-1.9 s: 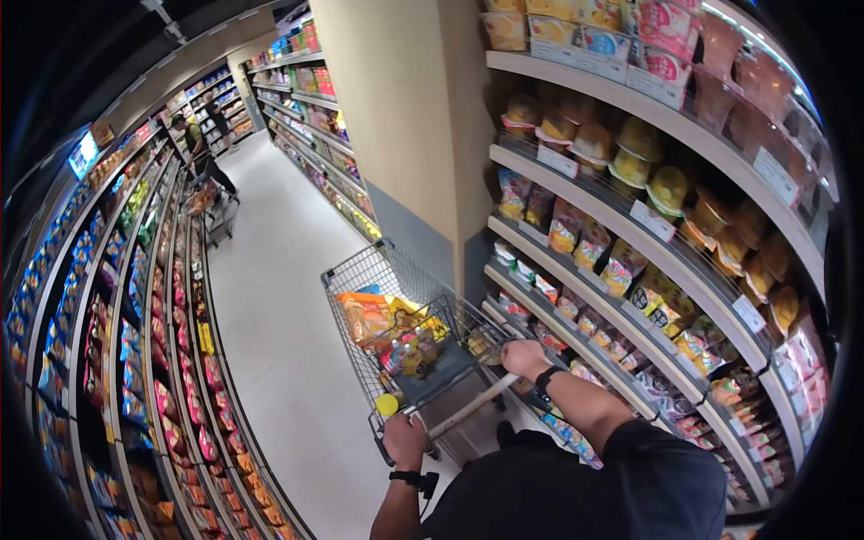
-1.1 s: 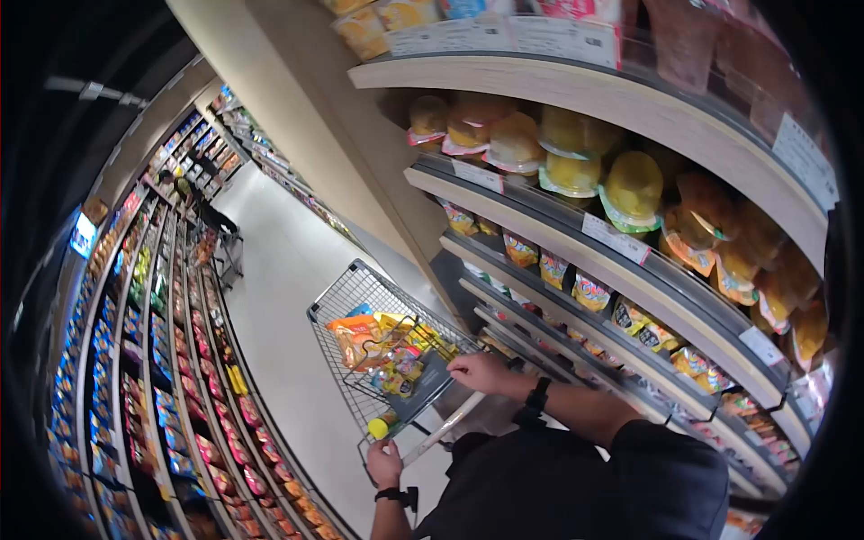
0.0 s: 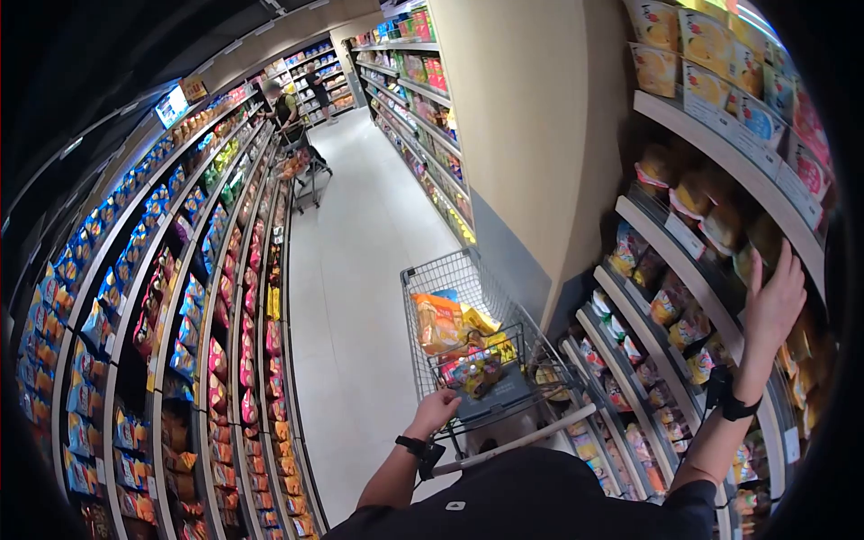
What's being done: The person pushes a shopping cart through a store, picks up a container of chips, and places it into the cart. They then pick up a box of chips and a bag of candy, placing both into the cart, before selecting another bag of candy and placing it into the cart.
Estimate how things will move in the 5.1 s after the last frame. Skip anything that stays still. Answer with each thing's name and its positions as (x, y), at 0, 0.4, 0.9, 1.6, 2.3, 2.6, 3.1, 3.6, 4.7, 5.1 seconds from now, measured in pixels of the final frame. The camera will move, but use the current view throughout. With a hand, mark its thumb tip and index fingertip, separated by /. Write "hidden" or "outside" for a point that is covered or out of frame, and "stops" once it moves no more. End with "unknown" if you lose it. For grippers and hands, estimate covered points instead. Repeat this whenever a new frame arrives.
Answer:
wire shopping cart: (473, 348) (471, 349) (473, 352) (474, 355) (454, 329) (439, 321) (420, 299) (406, 287) (389, 244) (389, 230)
left hand: (460, 400)/(454, 397) (456, 398)/(448, 393) (423, 443)/(401, 435) (420, 443)/(413, 447) (394, 417)/(382, 422) (386, 406)/(374, 412) (378, 376)/(372, 385) (374, 354)/(371, 361) (354, 309)/(353, 317) (348, 291)/(347, 299)
right hand: (765, 256)/(787, 238) (664, 319)/(671, 290) (558, 389)/(567, 361) (575, 378)/(581, 365) (546, 361)/(553, 352) (535, 353)/(543, 346) (518, 320)/(522, 314) (510, 295)/(510, 296) (470, 253)/(472, 254) (460, 238)/(463, 241)

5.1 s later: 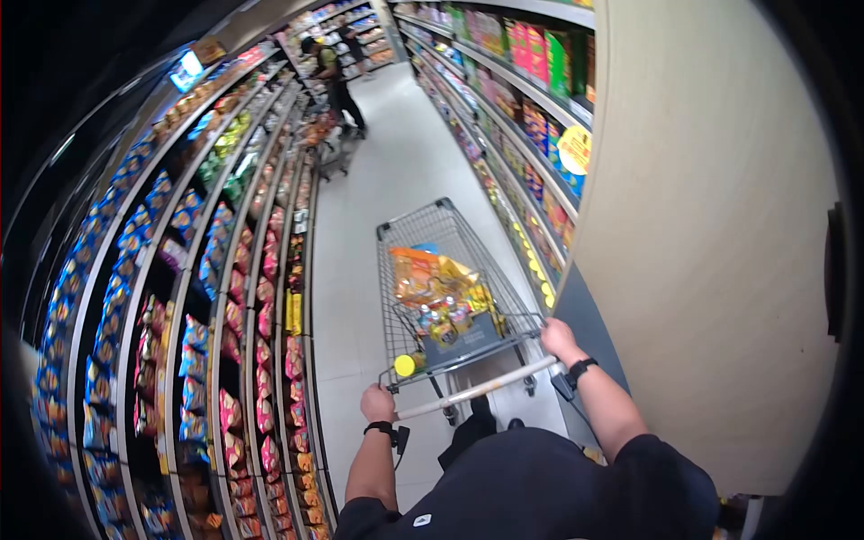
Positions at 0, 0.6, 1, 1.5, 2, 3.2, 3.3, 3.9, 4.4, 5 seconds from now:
wire shopping cart: (443, 300) (443, 261) (444, 238) (442, 218) (445, 207) (452, 207) (449, 207) (449, 199) (455, 201) (455, 201)
green Lay's chip can: (408, 364) (408, 364) (408, 364) (408, 364) (408, 364) (408, 364) (408, 364) (408, 364) (431, 224) (431, 219)
left hand: (383, 385)/(381, 391) (383, 336)/(383, 341) (393, 293)/(390, 300) (393, 265)/(390, 272) (395, 249)/(394, 256) (342, 321)/(343, 330) (351, 315)/(352, 323) (391, 184)/(390, 186) (425, 186)/(426, 185) (424, 191)/(423, 192)
right hand: (542, 327)/(545, 327) (534, 282)/(536, 282) (534, 248)/(538, 246) (527, 227)/(530, 226) (521, 210)/(524, 209) (471, 225)/(473, 219) (472, 223)/(475, 217) (486, 223)/(496, 214) (429, 225)/(445, 224) (423, 223)/(440, 224)

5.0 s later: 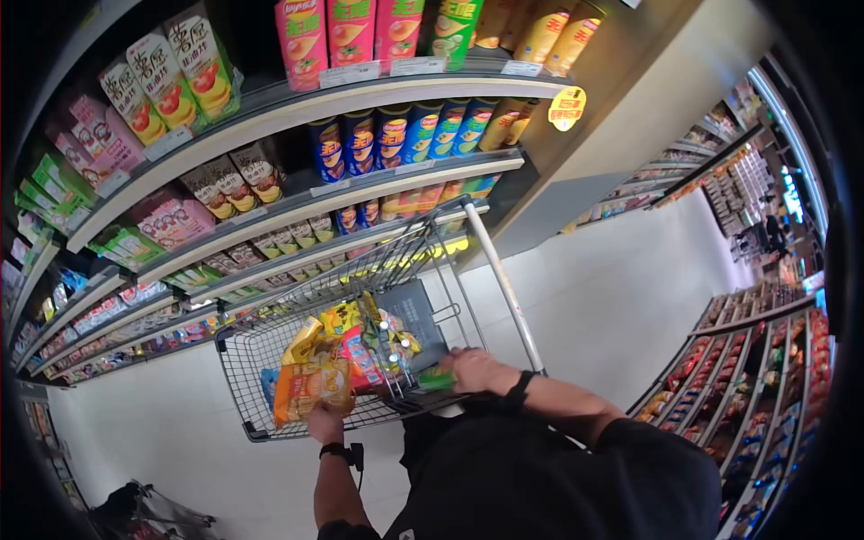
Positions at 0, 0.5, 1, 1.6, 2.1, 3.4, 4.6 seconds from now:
wire shopping cart: (365, 351) (365, 351) (365, 351) (365, 351) (365, 351) (385, 347) (339, 316)
green Lay's chip can: (439, 378) (525, 310) (576, 324) (612, 338) (606, 309) (597, 221) (615, 123)
left hand: (327, 405)/(325, 406) (380, 390)/(365, 383) (518, 375)/(483, 333) (589, 389)/(572, 352) (598, 361)/(586, 322) (514, 307)/(496, 297) (454, 245)/(437, 239)
right hand: (457, 387)/(446, 363) (546, 312)/(543, 264) (621, 307)/(611, 267) (648, 306)/(625, 271) (601, 345)/(586, 314) (599, 246)/(592, 220) (594, 140)/(609, 96)

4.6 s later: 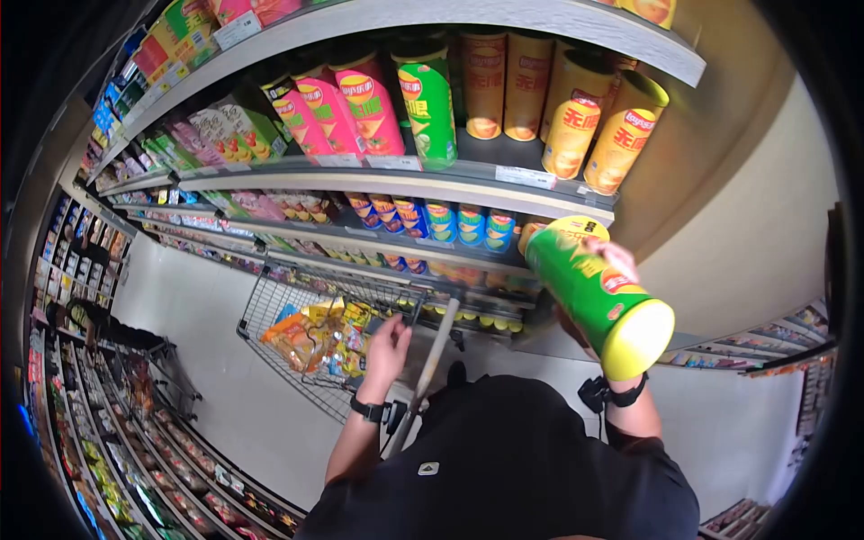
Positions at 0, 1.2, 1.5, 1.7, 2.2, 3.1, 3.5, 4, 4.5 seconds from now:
green Lay's chip can: (594, 294) (483, 102) (476, 101) (466, 100) (462, 111) stops
left hand: (409, 330)/(400, 317) (291, 122)/(274, 118) (301, 120)/(282, 115) (304, 120)/(284, 115) (304, 122)/(285, 118) (303, 120)/(291, 121) (301, 121)/(289, 121) (338, 392)/(324, 395) (402, 464)/(380, 471)
right hand: (554, 305)/(598, 250) (471, 139)/(504, 106) (462, 143)/(494, 111) (453, 142)/(484, 110) (454, 183)/(473, 122) (439, 319)/(430, 302) (440, 317)/(430, 297) (430, 318)/(423, 307) (423, 341)/(425, 334)

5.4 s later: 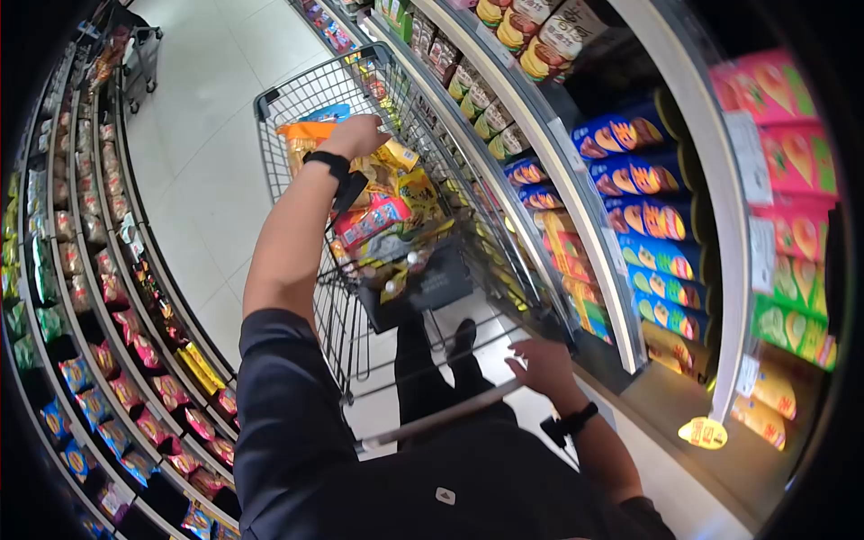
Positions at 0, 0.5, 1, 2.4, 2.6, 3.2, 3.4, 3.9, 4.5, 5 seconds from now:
wire shopping cart: (398, 229) (395, 185) (394, 188) (442, 377) (452, 382) (522, 509) outside stops
yellow Lay's chip can: (391, 151) (387, 143) (395, 146) (407, 507) (445, 521) (566, 491) (603, 468) (650, 470) (650, 469) hidden
left hand: (389, 137)/(377, 125) (408, 159)/(407, 137) (404, 151)/(408, 143) (365, 520)/(352, 474) (399, 535)/(398, 487) (548, 498)/(557, 449) (595, 491)/(603, 421) (605, 500)/(626, 439) (590, 485)/(617, 451) (559, 438)/(571, 414)
right hand: (508, 362)/(512, 350) (514, 359)/(520, 350) (516, 357)/(522, 348) (505, 368)/(512, 362) (509, 376)/(514, 370) (569, 419)/(575, 384) (610, 466)/(636, 430) (668, 470)/(699, 433) (628, 513)/(675, 463) unknown

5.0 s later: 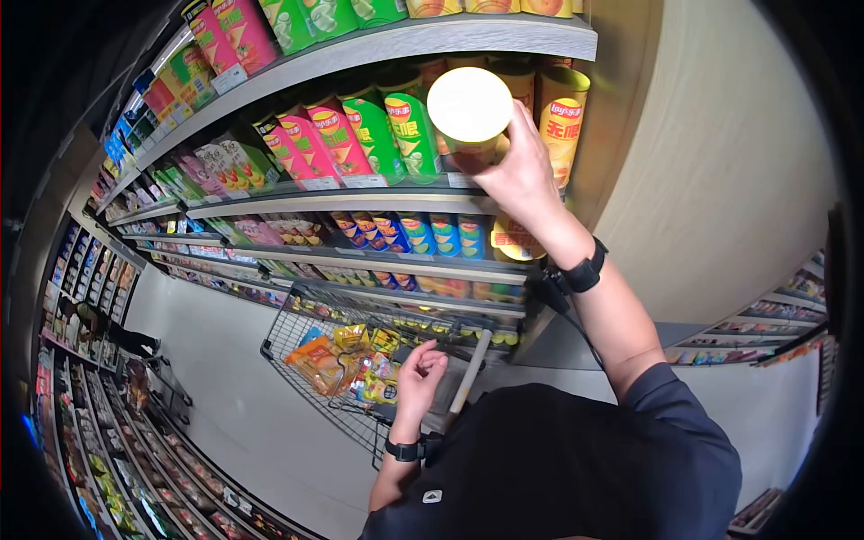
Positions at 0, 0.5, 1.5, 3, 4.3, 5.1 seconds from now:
left hand: (445, 361)/(436, 342) (429, 363)/(423, 349) (439, 367)/(435, 357) (451, 397)/(451, 401) (438, 418)/(439, 419) (410, 444)/(413, 452)
right hand: (456, 156)/(486, 92) (445, 138)/(472, 90) (456, 105)/(472, 73) (460, 96)/(475, 80) (418, 316)/(409, 304) (457, 352)/(462, 348)

